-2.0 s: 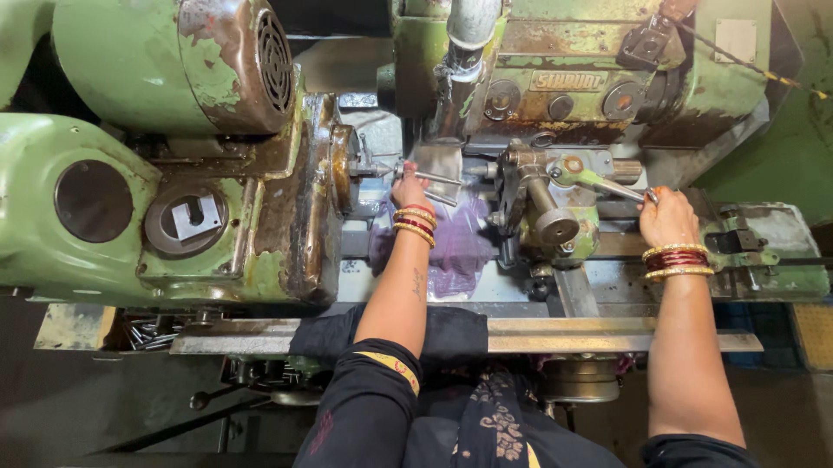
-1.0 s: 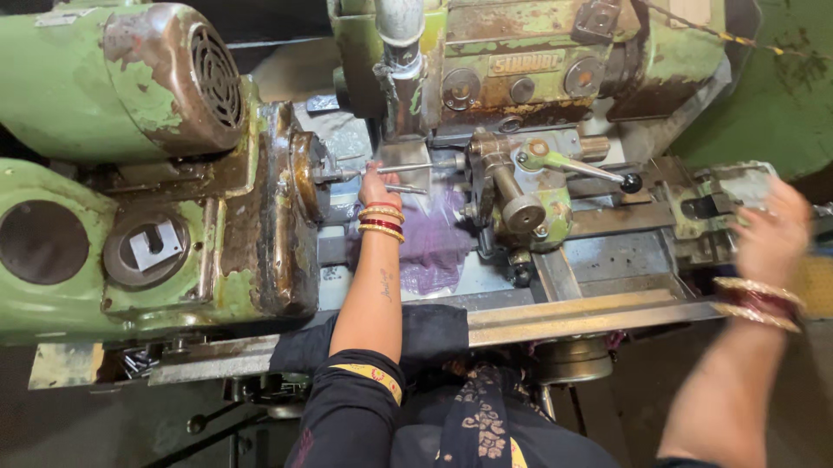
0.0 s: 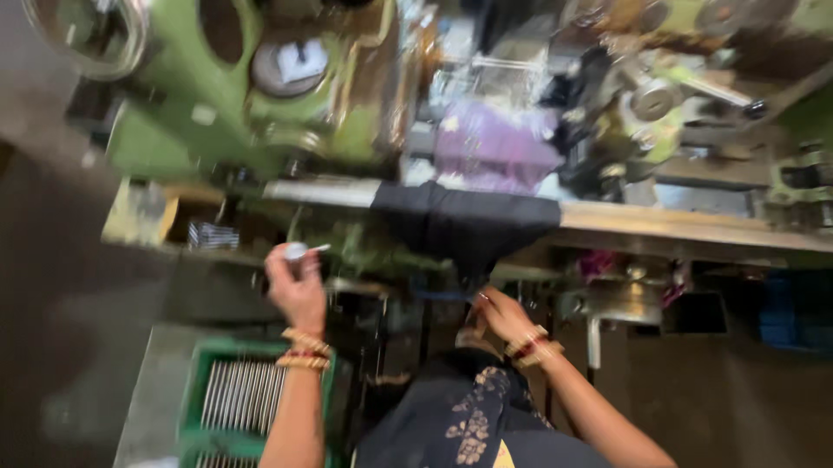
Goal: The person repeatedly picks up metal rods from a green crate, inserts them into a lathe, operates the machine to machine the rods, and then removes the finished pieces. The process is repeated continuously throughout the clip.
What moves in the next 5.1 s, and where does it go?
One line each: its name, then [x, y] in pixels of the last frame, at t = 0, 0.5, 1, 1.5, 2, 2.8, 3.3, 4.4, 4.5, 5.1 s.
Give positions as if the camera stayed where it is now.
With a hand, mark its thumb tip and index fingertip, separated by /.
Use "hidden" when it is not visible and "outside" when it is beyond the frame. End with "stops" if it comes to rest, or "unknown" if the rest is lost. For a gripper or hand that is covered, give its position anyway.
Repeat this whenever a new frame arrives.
steel rod: [295, 260] [348, 319] [340, 370] [320, 334] [249, 399] hidden hidden hidden hidden hidden
steel rod: hidden hidden hidden hidden hidden hidden hidden [351, 339] [352, 347] [298, 358]
small metal drive dog: [301, 250] [356, 307] [354, 358] [325, 325] [421, 259] [458, 265] [448, 278] [353, 314] [353, 314] [340, 345]
left hand: [316, 247]/[296, 242] [357, 311]/[343, 301] [349, 360]/[338, 346] [335, 333]/[316, 325] [251, 396]/[255, 386] outside outside [357, 329]/[344, 301] [357, 330]/[348, 305] [347, 350]/[342, 340]
right hand: [482, 295]/[479, 293] [370, 295]/[370, 300] [359, 345]/[361, 358] [340, 306]/[343, 311] [434, 262]/[435, 270] [471, 273]/[470, 280] [461, 284]/[459, 292] [374, 315]/[373, 324] [373, 314]/[372, 321] [354, 340]/[363, 357]

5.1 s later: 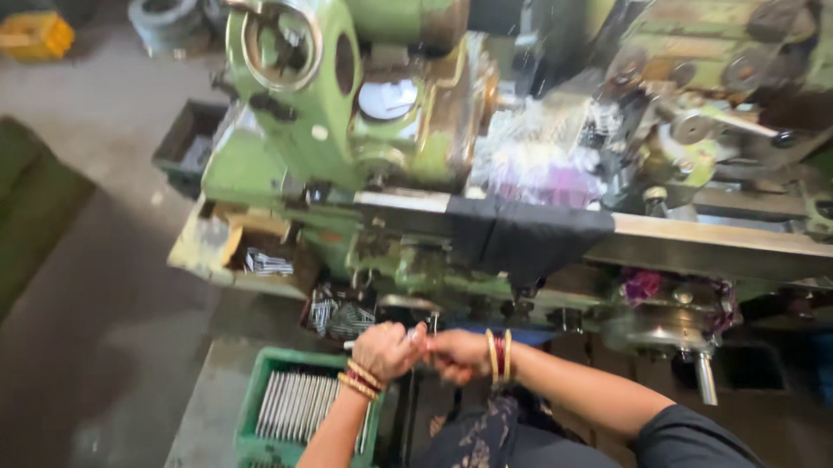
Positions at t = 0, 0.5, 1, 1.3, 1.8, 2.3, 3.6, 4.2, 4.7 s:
steel rod: [380, 342] [392, 346] [377, 348] [334, 375] [350, 362] [338, 383] [362, 375] [515, 257] [535, 186]
small metal drive dog: [414, 337] [426, 376] [365, 373] [335, 371] [351, 358] [339, 378] [363, 372] [515, 260] [534, 187]
hex key: hidden hidden [435, 332] [497, 289] [491, 299] [507, 300] [502, 309] [576, 251] hidden
left hand: [424, 338]/[420, 328] [442, 364]/[423, 365] [441, 349]/[418, 358] [357, 351]/[342, 375] [366, 341]/[352, 367] [356, 359]/[343, 387] [380, 355]/[364, 379] [547, 247]/[515, 256] [576, 84]/[570, 89]
right hand: [424, 337]/[432, 353] [442, 379]/[457, 381] [434, 309]/[452, 334] [505, 283]/[498, 292] [501, 293]/[494, 301] [516, 293]/[509, 301] [510, 303]/[504, 311] [586, 251]/[583, 254] [787, 120]/[786, 109]

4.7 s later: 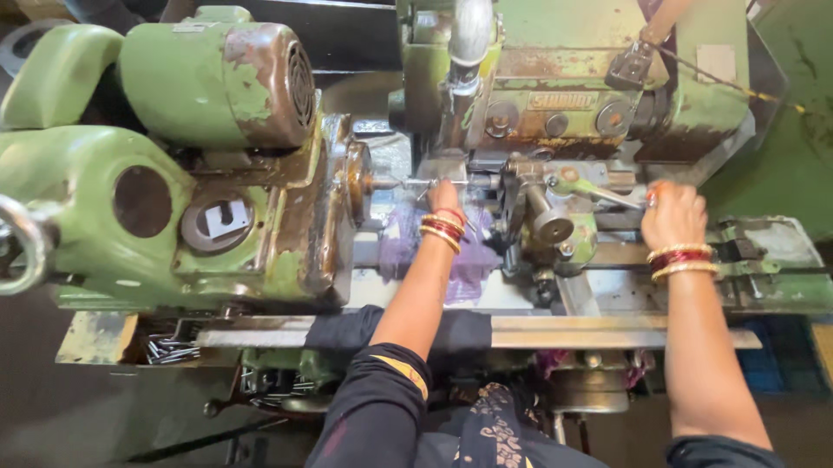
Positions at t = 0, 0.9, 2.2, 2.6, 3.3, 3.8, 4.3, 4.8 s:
steel rod: [436, 182] [441, 183] [444, 217] [444, 205] [431, 200] [354, 255] [204, 360] outside
steel rod: [398, 313] [438, 184] [438, 196] [438, 189] [438, 184] [437, 184] [437, 184] hidden
small metal drive dog: [398, 309] [436, 178] [414, 187] [409, 184] [408, 184] [403, 186] [403, 186] hidden
small metal drive dog: [405, 183] [405, 186] hidden hidden hidden hidden [212, 339] [304, 457]
left hand: [449, 162]/[447, 165] [445, 175]/[442, 182] [420, 173]/[427, 190] [411, 169]/[418, 172] [411, 167]/[416, 169] [476, 226]/[461, 217] [244, 340]/[213, 335] [306, 465]/[291, 454]
right hand: [655, 199]/[652, 188] [646, 212]/[642, 204] [642, 202]/[646, 199] [643, 201]/[644, 200] [662, 232]/[655, 201] [698, 336]/[689, 344] [553, 382]/[560, 372] [325, 434]/[324, 445]

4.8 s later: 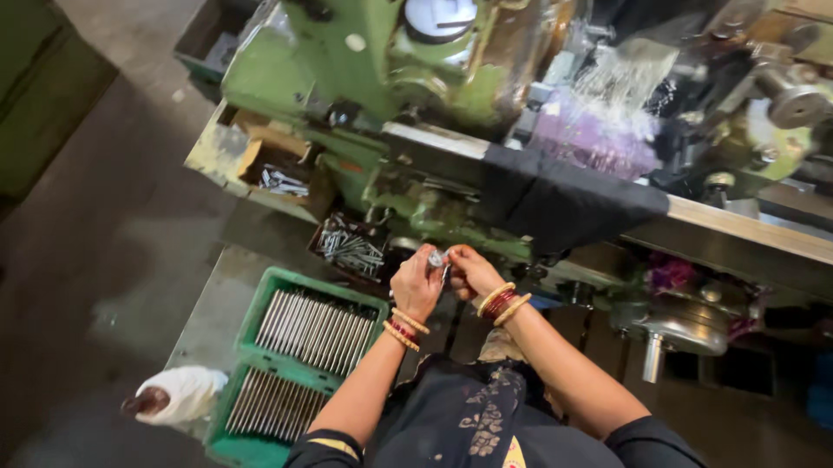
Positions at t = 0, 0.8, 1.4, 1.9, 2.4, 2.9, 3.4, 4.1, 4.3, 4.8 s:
steel rod: [432, 265] [407, 279] [306, 323] hidden hidden hidden hidden hidden hidden hidden
steel rod: hidden hidden hidden hidden hidden hidden [325, 312] [339, 275] [339, 287] [355, 274]
small metal drive dog: [436, 259] [413, 271] [506, 235] [548, 233] [537, 235] [534, 239] [415, 249] [343, 260] [352, 268] [350, 289]
hex key: hidden hidden hidden hidden [531, 274] [530, 275] [429, 283] hidden hidden hidden
left hand: [442, 261]/[433, 248] [424, 274]/[407, 264] [309, 323]/[312, 308] [337, 429]/[339, 436] [349, 414]/[351, 415] [354, 416]/[355, 414] [339, 309]/[329, 293] [345, 268]/[332, 261] [360, 287]/[355, 269] [403, 275]/[390, 275]
right hand: [453, 251]/[450, 260] [438, 268]/[435, 275] [521, 242]/[519, 249] [562, 243]/[558, 251] [553, 244]/[549, 252] [549, 245]/[544, 254] [429, 248]/[429, 259] [358, 250]/[363, 258] [365, 259]/[383, 270] [416, 274]/[440, 283]

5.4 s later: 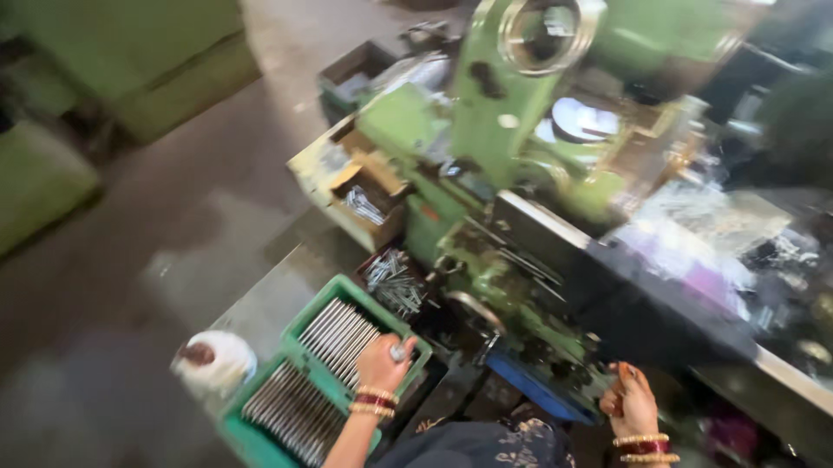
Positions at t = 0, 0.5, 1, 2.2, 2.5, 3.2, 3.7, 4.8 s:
steel rod: [397, 354] [410, 353] [420, 358] [401, 389] [403, 389] [621, 335] hidden [757, 222]
small metal drive dog: [400, 352] [413, 352] [424, 357] [425, 382] [427, 381] [632, 332] hidden [760, 197]
hex key: [614, 368] [609, 376] [621, 405] [572, 369] [563, 364] [661, 360] hidden hidden
left hand: [417, 340]/[399, 352] [429, 341]/[403, 357] [439, 348]/[412, 359] [446, 375]/[426, 386] [447, 376]/[425, 388] [643, 340]/[604, 332] [786, 192]/[779, 200] [752, 204]/[746, 206]
right hand: [622, 362]/[613, 364] [609, 374]/[601, 377] [623, 403]/[613, 407] [574, 367]/[570, 372] [564, 364]/[560, 368] [668, 365]/[659, 367] outside outside

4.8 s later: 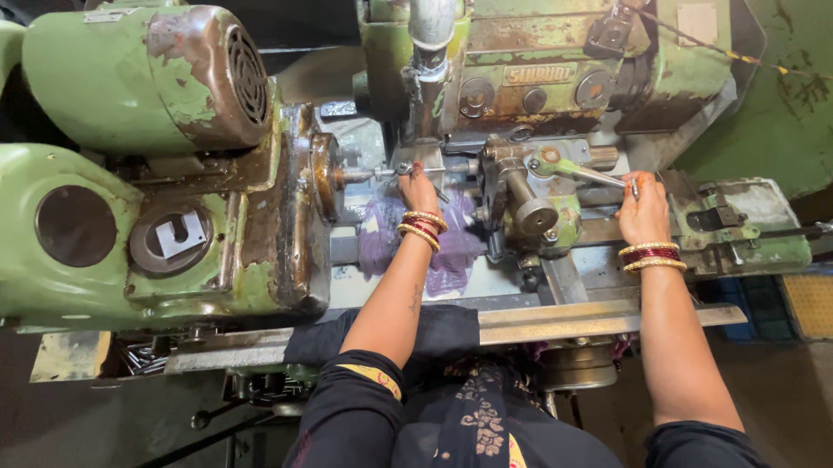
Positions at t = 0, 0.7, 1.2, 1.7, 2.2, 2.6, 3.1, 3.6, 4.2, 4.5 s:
steel rod: [419, 170] [424, 190] [425, 195] [420, 189] [367, 225] [304, 268] [281, 461] outside outside outside
steel rod: [424, 183] [423, 175] [417, 177] [414, 172] [411, 172] [411, 172] hidden hidden hidden hidden
small metal drive dog: [383, 173] hidden hidden hidden hidden [314, 254] [285, 449] outside outside [301, 418]
small metal drive dog: [405, 169] [386, 166] [382, 172] [382, 175] [380, 177] [380, 177] hidden hidden hidden hidden
left hand: [416, 162]/[417, 163] [395, 148]/[401, 157] [385, 154]/[396, 160] [381, 157]/[392, 158] [457, 204]/[443, 201] [332, 282]/[301, 261] [293, 455]/[274, 448] outside outside outside
right hand: [630, 184]/[627, 179] [615, 198]/[620, 200] [626, 176]/[630, 176] [629, 194]/[626, 178] [639, 325]/[647, 323] [601, 349]/[611, 345] [338, 426]/[341, 431] outside outside [314, 412]/[319, 412]

